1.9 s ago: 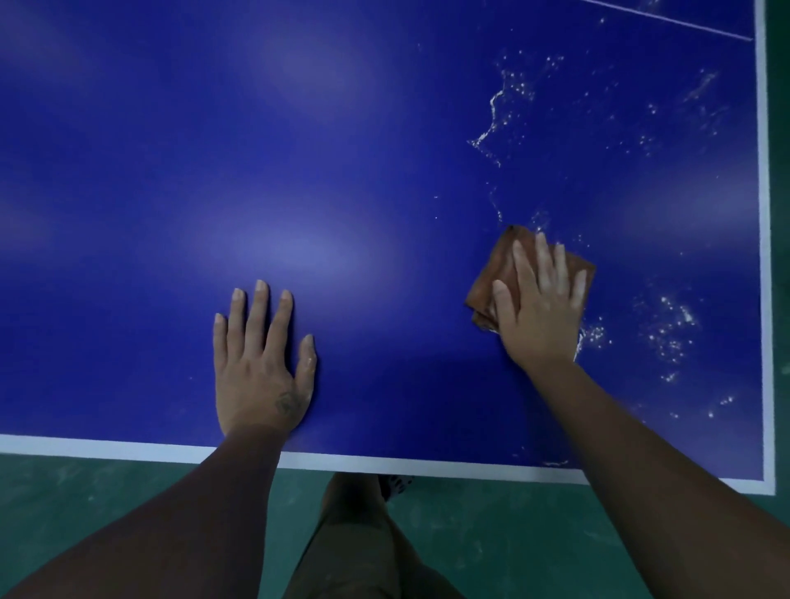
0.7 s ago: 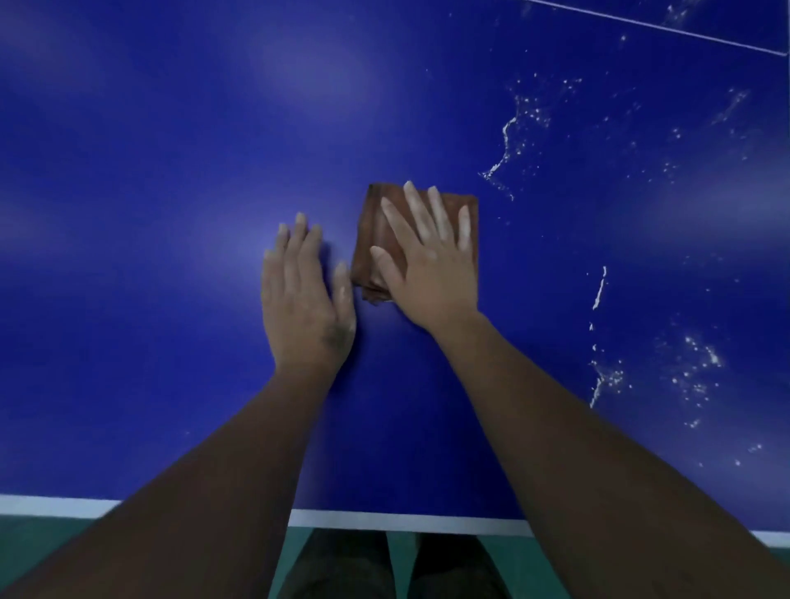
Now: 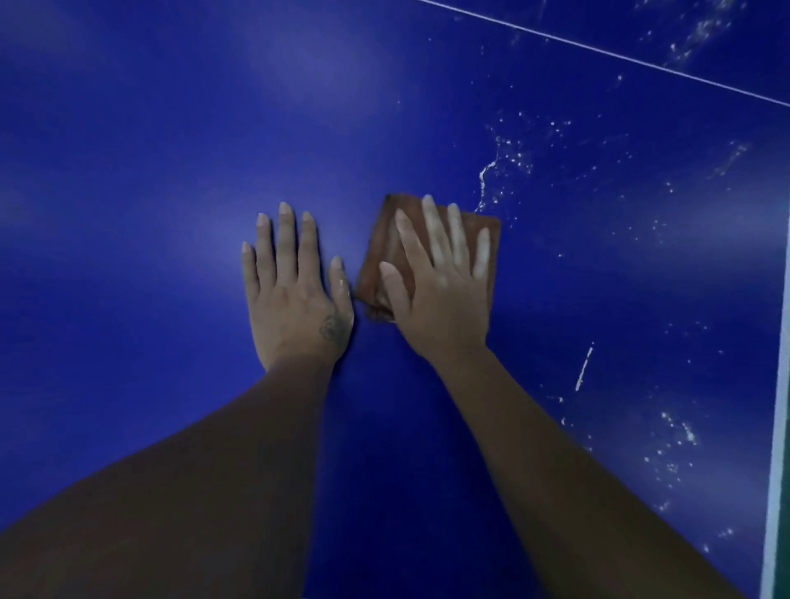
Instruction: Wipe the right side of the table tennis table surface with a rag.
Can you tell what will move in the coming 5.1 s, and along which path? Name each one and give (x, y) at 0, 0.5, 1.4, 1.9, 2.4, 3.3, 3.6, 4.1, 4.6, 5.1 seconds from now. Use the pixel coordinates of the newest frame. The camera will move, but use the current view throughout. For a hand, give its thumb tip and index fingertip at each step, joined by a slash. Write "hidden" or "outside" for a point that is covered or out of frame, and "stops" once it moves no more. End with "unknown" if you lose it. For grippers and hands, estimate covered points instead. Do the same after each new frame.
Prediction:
folded brown rag: (428, 262) (535, 251) (448, 166) (528, 128) (391, 55) (562, 82) (633, 121) (635, 160) (561, 218) (588, 263)
left hand: (330, 256)/(291, 213) (333, 257)/(292, 212) (333, 256)/(292, 210) (331, 255)/(293, 212) (329, 258)/(292, 214) (329, 260)/(292, 215) (330, 258)/(292, 215) (332, 257)/(292, 214) (335, 259)/(295, 214) (341, 270)/(302, 224)
right hand: (394, 258)/(412, 212) (506, 246)/(532, 209) (412, 164)/(426, 119) (497, 124)/(521, 87) (355, 53)/(368, 9) (534, 76)/(557, 40) (609, 100)/(644, 82) (610, 149)/(639, 121) (531, 216)/(544, 171) (561, 253)/(591, 216)

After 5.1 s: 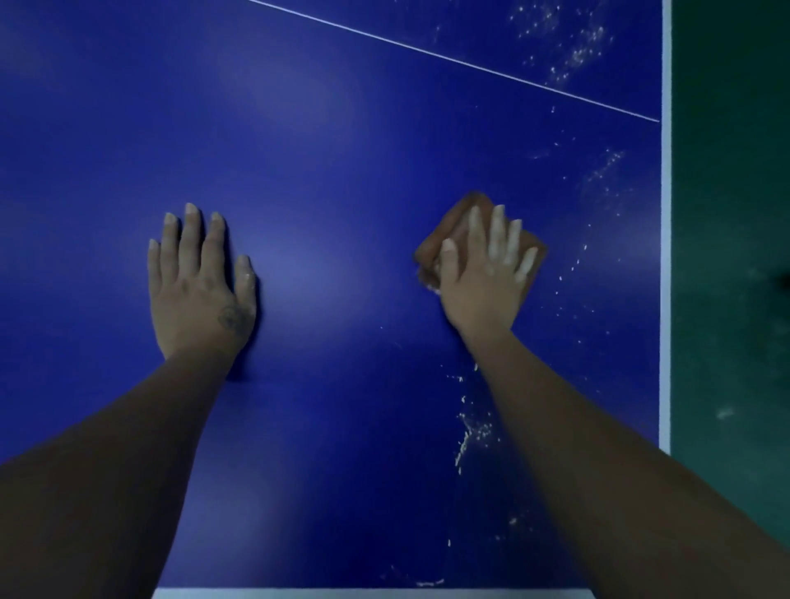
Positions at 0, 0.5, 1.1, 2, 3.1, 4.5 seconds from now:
folded brown rag: (480, 252) (499, 287) (464, 286) (514, 379) (417, 474) (461, 544)
left hand: (240, 257)/(204, 215) (272, 359)/(240, 319) (272, 358)/(242, 318) (272, 361)/(242, 321) (282, 401)/(265, 349) (298, 488)/(280, 444)
right hand: (453, 243)/(482, 210) (472, 269)/(505, 246) (433, 291)/(437, 247) (484, 373)/(506, 333) (384, 471)/(402, 422) (427, 546)/(440, 493)

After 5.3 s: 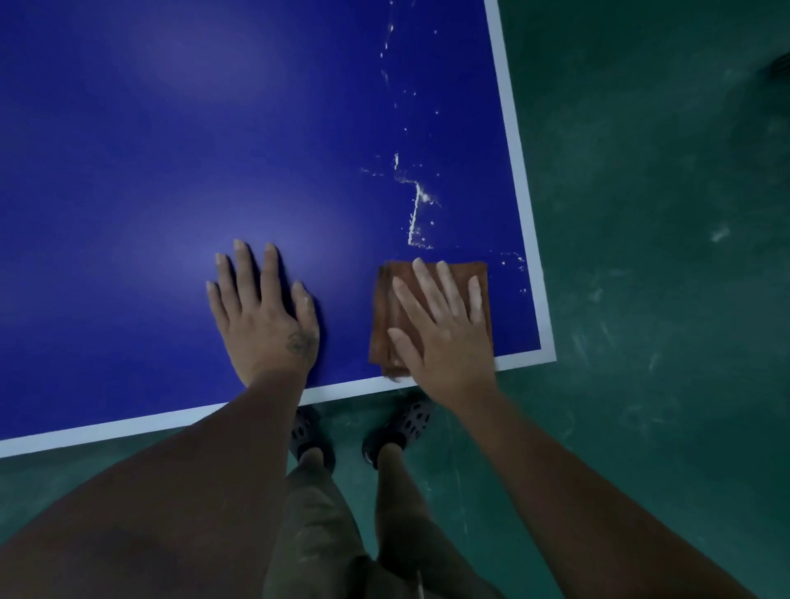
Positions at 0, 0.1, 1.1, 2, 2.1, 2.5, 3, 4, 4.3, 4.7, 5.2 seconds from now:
folded brown rag: (431, 317) (464, 321) (484, 269) (512, 254) (510, 251) (442, 352) (452, 297) (508, 310) (380, 289) (505, 205) (496, 231)
left hand: (290, 282)/(258, 246) (290, 282)/(257, 246) (288, 279)/(256, 247) (289, 278)/(256, 246) (287, 279)/(258, 246) (280, 279)/(258, 246) (271, 282)/(258, 250) (275, 284)/(259, 251) (273, 281)/(256, 251) (285, 280)/(258, 252) (281, 280)/(258, 250)
right hand: (397, 324)/(403, 278) (430, 331)/(432, 284) (455, 272)/(462, 228) (494, 250)/(511, 212) (494, 249)/(515, 214) (409, 355)/(421, 310) (421, 298)/(436, 254) (481, 307)/(505, 268) (343, 294)/(347, 249) (486, 202)/(506, 164) (468, 231)/(486, 191)

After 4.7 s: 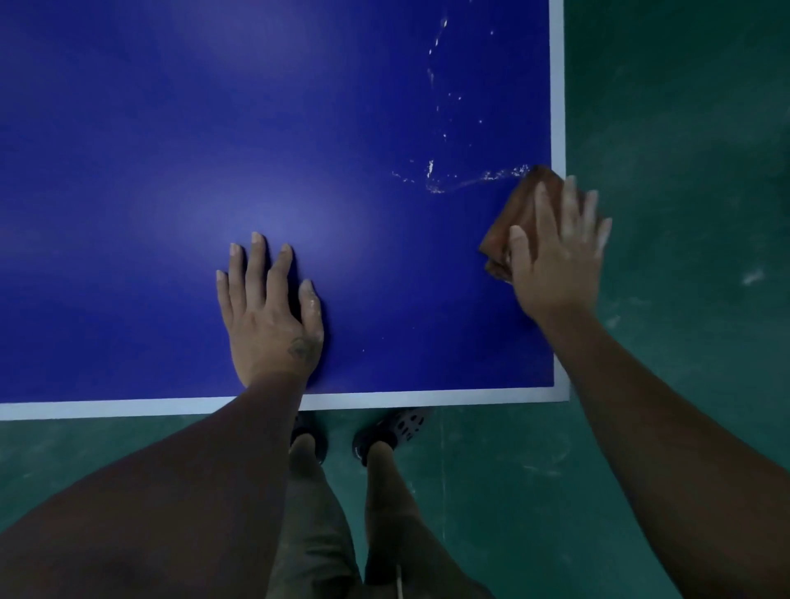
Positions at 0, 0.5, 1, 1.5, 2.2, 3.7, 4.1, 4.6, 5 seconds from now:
folded brown rag: (539, 230) (525, 256) (399, 328) (492, 285) (440, 291) (467, 201) (422, 108) (411, 118) (427, 87)
left hand: (298, 280)/(274, 247) (294, 279)/(273, 244) (290, 278)/(272, 243) (291, 279)/(272, 244) (293, 282)/(270, 246) (373, 270)/(326, 261) (371, 272)/(325, 261) (371, 282)/(321, 272) (370, 283)/(321, 274)
right hand: (520, 225)/(547, 186) (496, 253)/(521, 213) (361, 329)/(372, 280) (458, 282)/(483, 241) (408, 292)/(424, 245) (438, 223)/(419, 179) (393, 129)/(373, 82) (392, 153)/(354, 120) (404, 117)/(376, 70)

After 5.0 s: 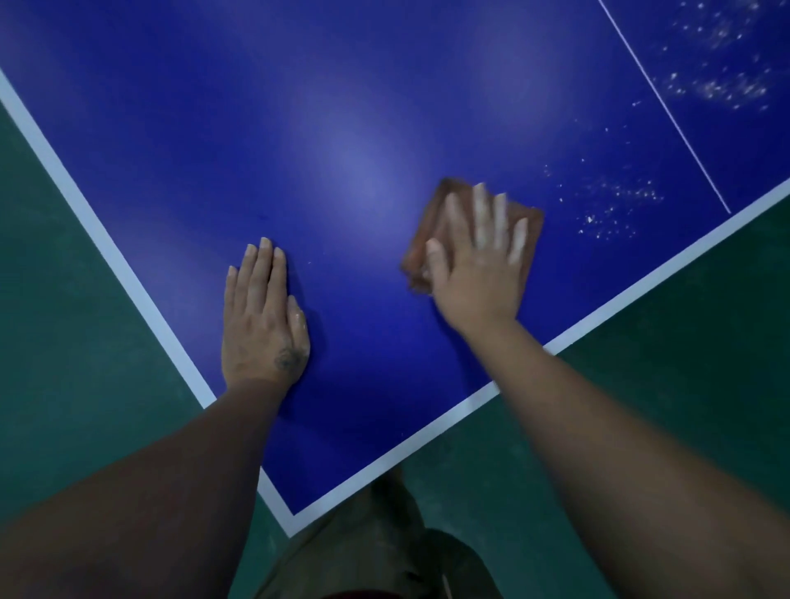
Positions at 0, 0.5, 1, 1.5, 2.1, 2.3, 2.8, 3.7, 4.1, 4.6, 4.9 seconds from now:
folded brown rag: (473, 243) (551, 287) (445, 340) (568, 282) (644, 107) (589, 144) (663, 167) (700, 163) (645, 209) (660, 114) (674, 176)
left hand: (283, 297)/(264, 251) (284, 293)/(266, 249) (292, 294)/(268, 253) (413, 271)/(369, 249) (408, 271)/(371, 247) (411, 269)/(372, 245) (411, 270)/(372, 246) (414, 270)/(372, 246) (466, 253)/(440, 216) (570, 179)/(539, 138) (567, 178)/(538, 138)
right hand: (436, 240)/(459, 195) (514, 295)/(520, 250) (411, 350)/(411, 303) (536, 295)/(530, 250) (615, 111)/(622, 67) (558, 152)/(563, 104) (633, 177)/(633, 133) (674, 160)/(688, 128) (616, 209)/(630, 171) (638, 112)/(656, 75) (648, 175)/(663, 140)

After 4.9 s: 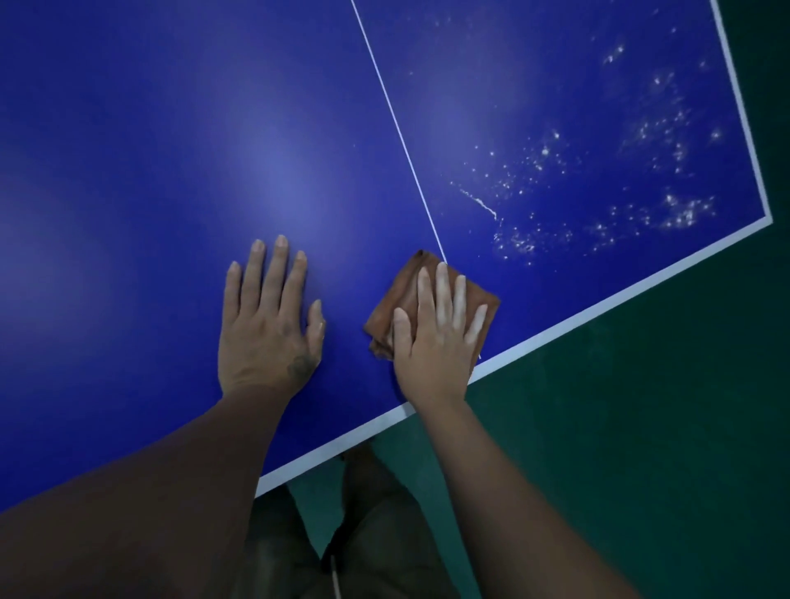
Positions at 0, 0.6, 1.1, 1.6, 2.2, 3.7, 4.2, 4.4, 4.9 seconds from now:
folded brown rag: (431, 314) (431, 268) (448, 183) (510, 230) (481, 232) (514, 242) (530, 289) (565, 258) (579, 248)
left hand: (310, 298)/(286, 247) (304, 291)/(288, 246) (339, 299)/(295, 263) (338, 298)/(293, 265) (335, 298)/(293, 263) (343, 298)/(302, 266) (433, 275)/(407, 247) (484, 247)/(447, 218) (484, 243)/(446, 215)
right hand: (406, 308)/(431, 273) (405, 267)/(423, 226) (422, 182)/(444, 143) (483, 228)/(498, 190) (451, 233)/(464, 192) (491, 241)/(507, 206) (505, 295)/(518, 255) (540, 264)/(551, 225) (555, 255)/(561, 214)

